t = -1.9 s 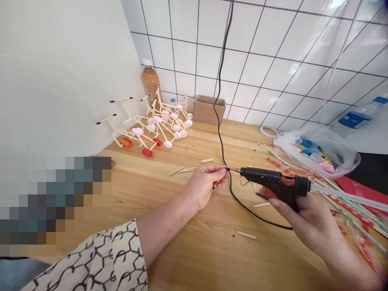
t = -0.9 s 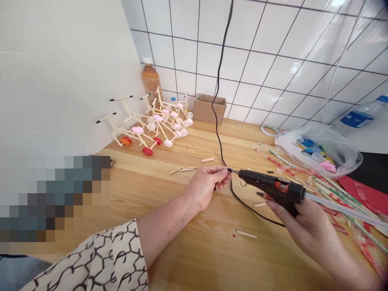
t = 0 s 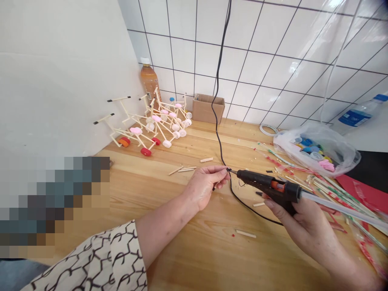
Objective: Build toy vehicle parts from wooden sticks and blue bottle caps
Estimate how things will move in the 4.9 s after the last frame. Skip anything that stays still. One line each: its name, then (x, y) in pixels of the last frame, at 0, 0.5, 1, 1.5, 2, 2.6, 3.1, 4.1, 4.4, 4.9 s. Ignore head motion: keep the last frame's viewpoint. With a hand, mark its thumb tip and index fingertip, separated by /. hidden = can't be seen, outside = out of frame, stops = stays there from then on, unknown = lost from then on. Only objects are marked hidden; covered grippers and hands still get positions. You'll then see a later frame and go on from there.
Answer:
black hot glue gun: (273, 188) (273, 188) (272, 188) (272, 189) (271, 189) (275, 187) (274, 188) (272, 156) (254, 146) (245, 146)
short wooden stick with black tips: (221, 179) (221, 179) (222, 179) (221, 180) (221, 180) (222, 179) (222, 179) (223, 180) (224, 182) (228, 183)
left hand: (232, 171)/(231, 171) (232, 172)/(230, 172) (232, 172)/(229, 173) (232, 173)/(230, 174) (232, 173)/(229, 174) (231, 173)/(228, 173) (232, 173)/(229, 173) (233, 174)/(231, 174) (236, 176)/(233, 176) (238, 179)/(236, 178)
right hand: (267, 202)/(262, 191) (267, 201)/(262, 190) (266, 202)/(262, 192) (266, 203)/(262, 194) (265, 203)/(262, 193) (268, 201)/(263, 193) (267, 201)/(262, 191) (267, 163)/(268, 169) (249, 151)/(254, 157) (247, 150)/(246, 152)

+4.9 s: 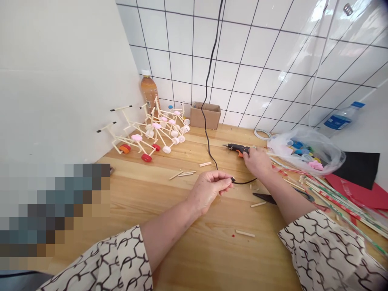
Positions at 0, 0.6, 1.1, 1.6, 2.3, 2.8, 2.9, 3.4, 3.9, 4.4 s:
left hand: (235, 180)/(234, 180) (236, 183)/(237, 182) (237, 184)/(237, 183) (237, 183)/(237, 182) (238, 187)/(237, 183) (235, 186)/(236, 184) (234, 186)/(235, 185) (231, 186)/(234, 189) stops
right hand: (243, 153)/(243, 155) (237, 183)/(237, 184) (236, 184)/(237, 188) (239, 184)/(238, 187) (238, 184)/(238, 188) (237, 184)/(239, 188) (237, 184)/(238, 189) (233, 186)/(236, 190) (237, 184)/(238, 185) (238, 184)/(239, 189)

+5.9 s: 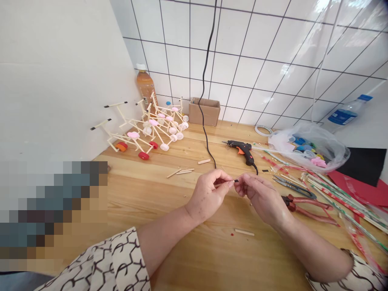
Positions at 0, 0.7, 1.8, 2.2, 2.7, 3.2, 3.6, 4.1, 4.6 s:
black hot glue gun: (242, 148) (242, 148) (242, 147) (247, 137) (278, 158) (269, 183) (263, 187) stops
short wooden stick with black tips: (227, 182) (226, 183) (221, 177) (219, 176) (216, 172) stops
left hand: (233, 182)/(234, 185) (232, 184)/(239, 184) (227, 178)/(232, 176) (227, 177)/(231, 174) (224, 172)/(226, 169) (223, 170)/(223, 166) (225, 173)/(225, 168) stops
right hand: (243, 175)/(237, 184) (236, 182)/(235, 188) (243, 158)/(246, 158) (247, 151)/(247, 148) (274, 173)/(268, 171) (263, 201)/(257, 190) (259, 202)/(253, 194) stops

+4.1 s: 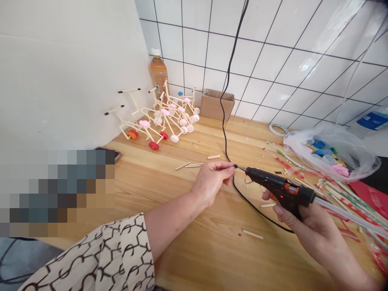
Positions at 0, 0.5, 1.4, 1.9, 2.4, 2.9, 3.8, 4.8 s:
black hot glue gun: (282, 190) (281, 189) (282, 190) (282, 189) (290, 176) (266, 142) (252, 145) (252, 145)
short wooden stick with black tips: (227, 168) (228, 168) (228, 169) (228, 168) (227, 168) (229, 171) (238, 180) (238, 184)
left hand: (236, 169)/(237, 167) (237, 169)/(237, 168) (239, 171)/(237, 168) (239, 171)/(237, 168) (239, 171)/(237, 168) (240, 173)/(238, 170) (248, 184)/(245, 184) (245, 188)/(248, 189)
right hand: (274, 204)/(268, 194) (273, 206)/(268, 197) (274, 206)/(269, 200) (274, 205)/(269, 198) (282, 192)/(271, 188) (260, 152)/(265, 153) (254, 176)/(247, 180) (255, 181)/(248, 188)

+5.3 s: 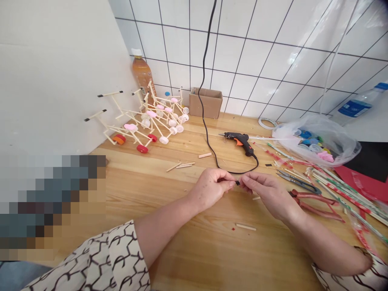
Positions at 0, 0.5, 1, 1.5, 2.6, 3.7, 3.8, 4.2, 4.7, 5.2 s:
short wooden stick with black tips: (229, 181) (231, 183) (232, 183) (232, 186) (228, 176) (236, 187) (235, 184) (228, 181) (229, 180) (232, 185)
left hand: (235, 183)/(238, 186) (237, 185)/(240, 188) (239, 186)/(245, 187) (234, 185)/(243, 192) (237, 177)/(235, 177) (240, 190)/(245, 181) (239, 183)/(241, 176) (237, 176)/(238, 174) (238, 176)/(238, 174) (240, 178)/(241, 178)
right hand: (241, 177)/(241, 188) (242, 178)/(241, 189) (242, 178)/(242, 189) (242, 178)/(242, 189) (237, 189)/(238, 192) (244, 173)/(240, 183) (246, 170)/(241, 178) (246, 173)/(251, 187) (241, 179)/(243, 184) (238, 183)/(239, 189)

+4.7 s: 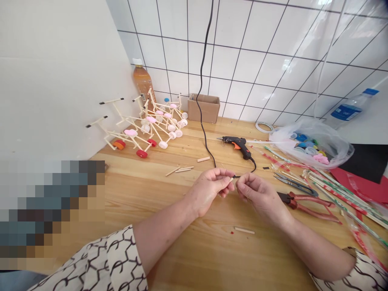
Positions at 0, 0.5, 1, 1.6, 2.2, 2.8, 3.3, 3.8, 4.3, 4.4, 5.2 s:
short wooden stick with black tips: (227, 184) (230, 188) (220, 180) (224, 180) (227, 181) (231, 184) (229, 185) (231, 180) (232, 179) (233, 180) (233, 176)
left hand: (235, 179)/(235, 177) (237, 181)/(239, 182) (227, 172)/(230, 172) (231, 176)/(231, 169) (233, 177)/(229, 170) (237, 177)/(236, 178) (233, 173)/(229, 178) (230, 168)/(228, 175) (221, 158)/(228, 164) (227, 164)/(229, 167) (228, 172)/(224, 170)
right hand: (238, 182)/(241, 187) (235, 186)/(237, 192) (245, 175)/(256, 196) (235, 185)/(243, 196) (230, 189)/(231, 201) (229, 195)/(238, 203) (230, 196)/(235, 208) (235, 190)/(241, 203) (238, 186)/(245, 201) (238, 187)/(245, 202) (243, 176)/(242, 189)

